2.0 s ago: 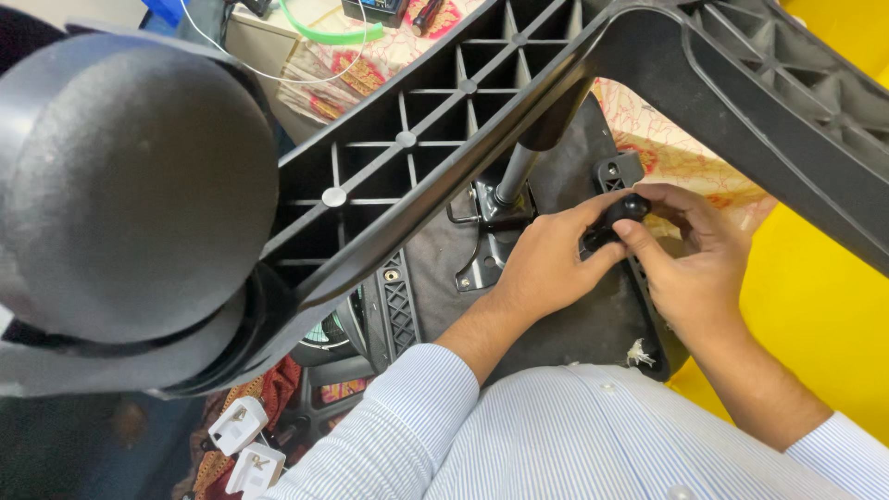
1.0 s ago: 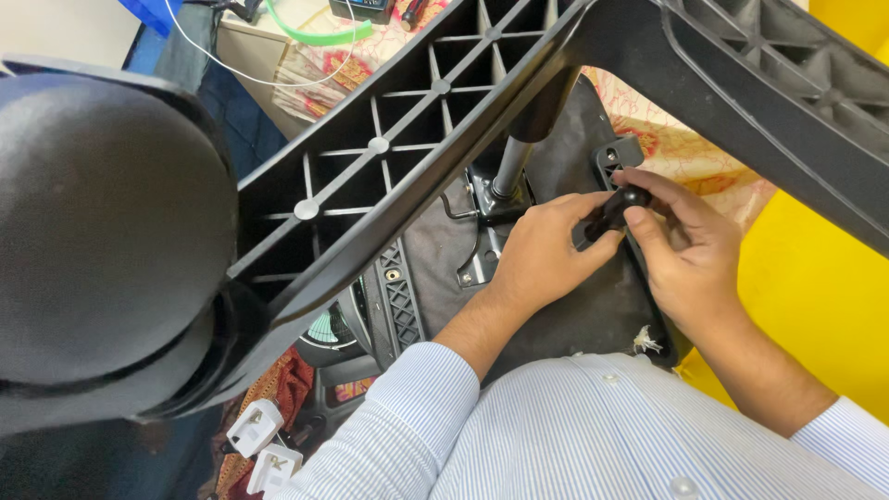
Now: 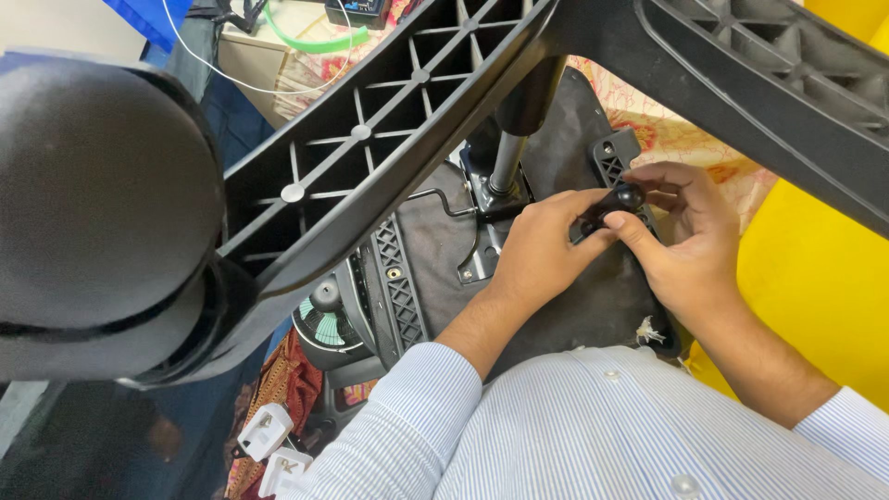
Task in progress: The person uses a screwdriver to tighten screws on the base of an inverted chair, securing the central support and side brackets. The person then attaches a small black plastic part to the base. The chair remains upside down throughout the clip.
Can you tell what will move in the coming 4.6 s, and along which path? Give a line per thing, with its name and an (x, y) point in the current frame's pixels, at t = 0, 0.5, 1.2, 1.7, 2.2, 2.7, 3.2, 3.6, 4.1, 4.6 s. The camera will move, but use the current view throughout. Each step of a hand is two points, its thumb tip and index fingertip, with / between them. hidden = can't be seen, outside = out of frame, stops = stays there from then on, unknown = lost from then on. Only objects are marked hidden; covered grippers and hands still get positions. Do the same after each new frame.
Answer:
black-handled screwdriver: (601, 215) (551, 214) (547, 212) (506, 212) (502, 235) (501, 230) (474, 253) (478, 256) (483, 249) (483, 249)
left hand: (617, 230)/(614, 189) (573, 228)/(560, 174) (509, 231)/(468, 161) (428, 287)/(416, 251) (455, 289)/(450, 257) (459, 288)/(452, 257) (502, 259)/(463, 218) (506, 255)/(477, 222) (505, 254)/(484, 218) (509, 252)/(484, 217)
right hand: (609, 218)/(640, 177) (607, 229)/(616, 177) (558, 225)/(555, 174) (524, 212)/(522, 166) (525, 226)/(523, 187) (516, 232)/(514, 189) (490, 252)/(460, 216) (485, 247)/(470, 210) (497, 247)/(484, 214) (498, 251)/(480, 217)

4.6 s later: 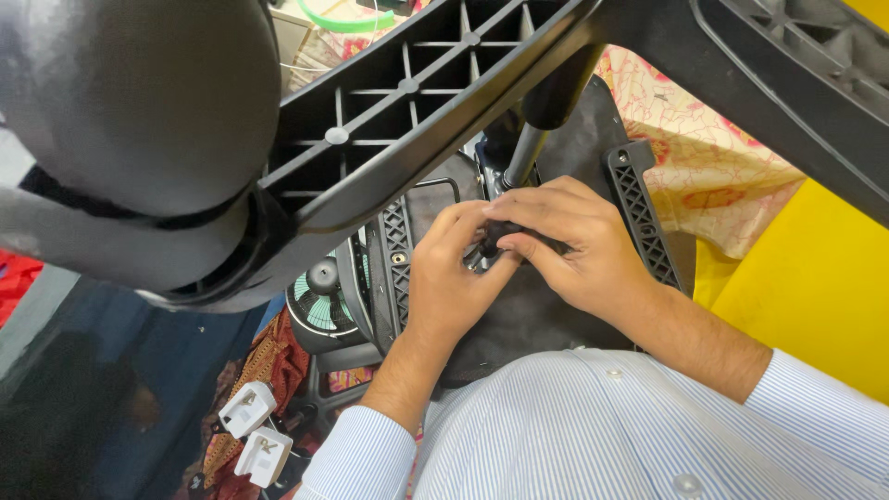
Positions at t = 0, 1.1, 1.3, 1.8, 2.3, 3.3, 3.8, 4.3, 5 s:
right hand: (507, 242)/(495, 206) (513, 241)/(506, 202) (524, 236)/(504, 199) (507, 242)/(498, 205) (501, 250)/(499, 203) (510, 241)/(502, 196) (507, 238)/(492, 211) (497, 250)/(495, 209) (506, 240)/(488, 210)

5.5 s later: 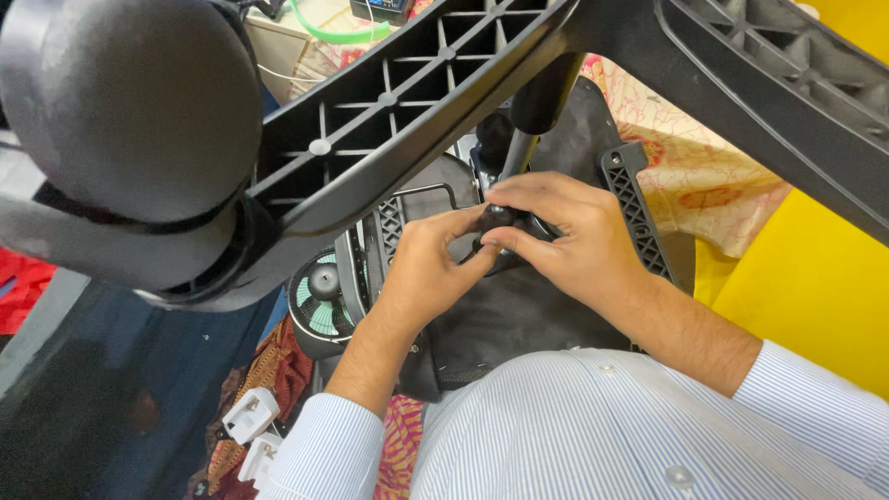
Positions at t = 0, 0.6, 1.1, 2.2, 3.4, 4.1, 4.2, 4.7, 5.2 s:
left hand: (499, 249)/(493, 202) (489, 258)/(486, 218) (498, 256)/(489, 240) (505, 259)/(499, 200) (508, 250)/(492, 195) (507, 245)/(498, 203) (508, 244)/(490, 186) (494, 246)/(502, 210) (438, 202)/(462, 179)
right hand: (495, 238)/(498, 194) (500, 234)/(474, 197) (474, 246)/(476, 187) (500, 231)/(478, 197) (492, 232)/(485, 195) (504, 227)/(482, 190) (505, 225)/(489, 188) (485, 232)/(491, 191) (505, 218)/(493, 182)

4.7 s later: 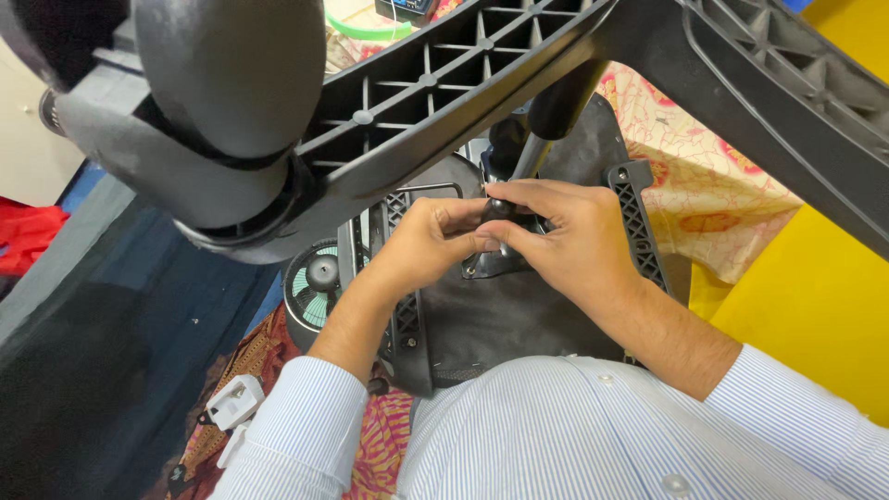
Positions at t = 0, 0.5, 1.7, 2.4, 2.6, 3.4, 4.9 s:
left hand: (494, 243)/(505, 209) (444, 195)/(468, 175) (502, 243)/(502, 215) (498, 234)/(500, 201) (503, 233)/(500, 192) (494, 236)/(488, 201) (499, 234)/(490, 208)
right hand: (488, 226)/(498, 186) (509, 214)/(501, 178) (504, 224)/(486, 187) (492, 220)/(496, 178) (507, 225)/(496, 171) (495, 222)/(501, 179) (500, 218)/(480, 185)

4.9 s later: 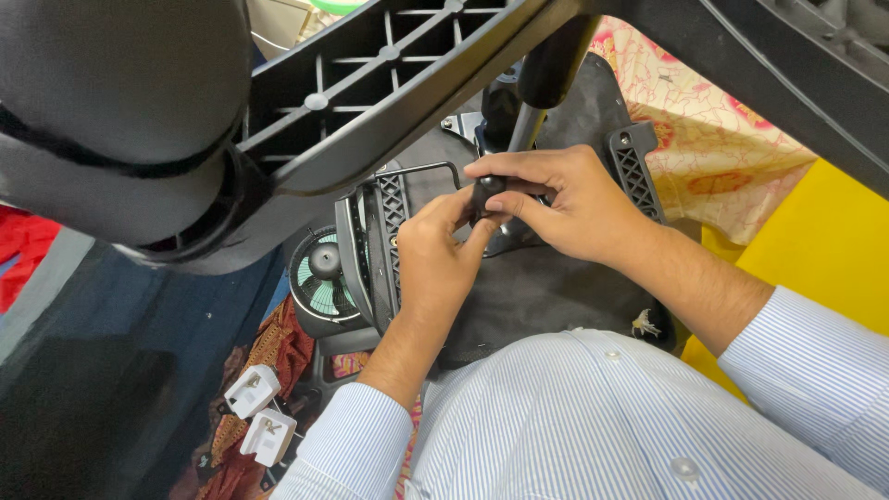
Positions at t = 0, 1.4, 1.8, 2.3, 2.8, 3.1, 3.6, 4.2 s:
black-handled screwdriver: (483, 199) (510, 189) (570, 173) (610, 242) (609, 243) (590, 227) (526, 244) (516, 246)
left hand: (497, 216)/(486, 189) (505, 216)/(515, 184) (445, 193)/(438, 163) (512, 181)/(460, 131) (510, 185)/(483, 149) (557, 223)/(536, 197) (512, 259)/(509, 244) (512, 269)/(504, 246)
right hand: (496, 199)/(472, 166) (501, 204)/(510, 160) (602, 139)/(604, 104) (553, 199)/(562, 179) (551, 211)/(560, 188) (601, 150)/(593, 146) (577, 184)/(572, 197) (568, 218)/(575, 257)

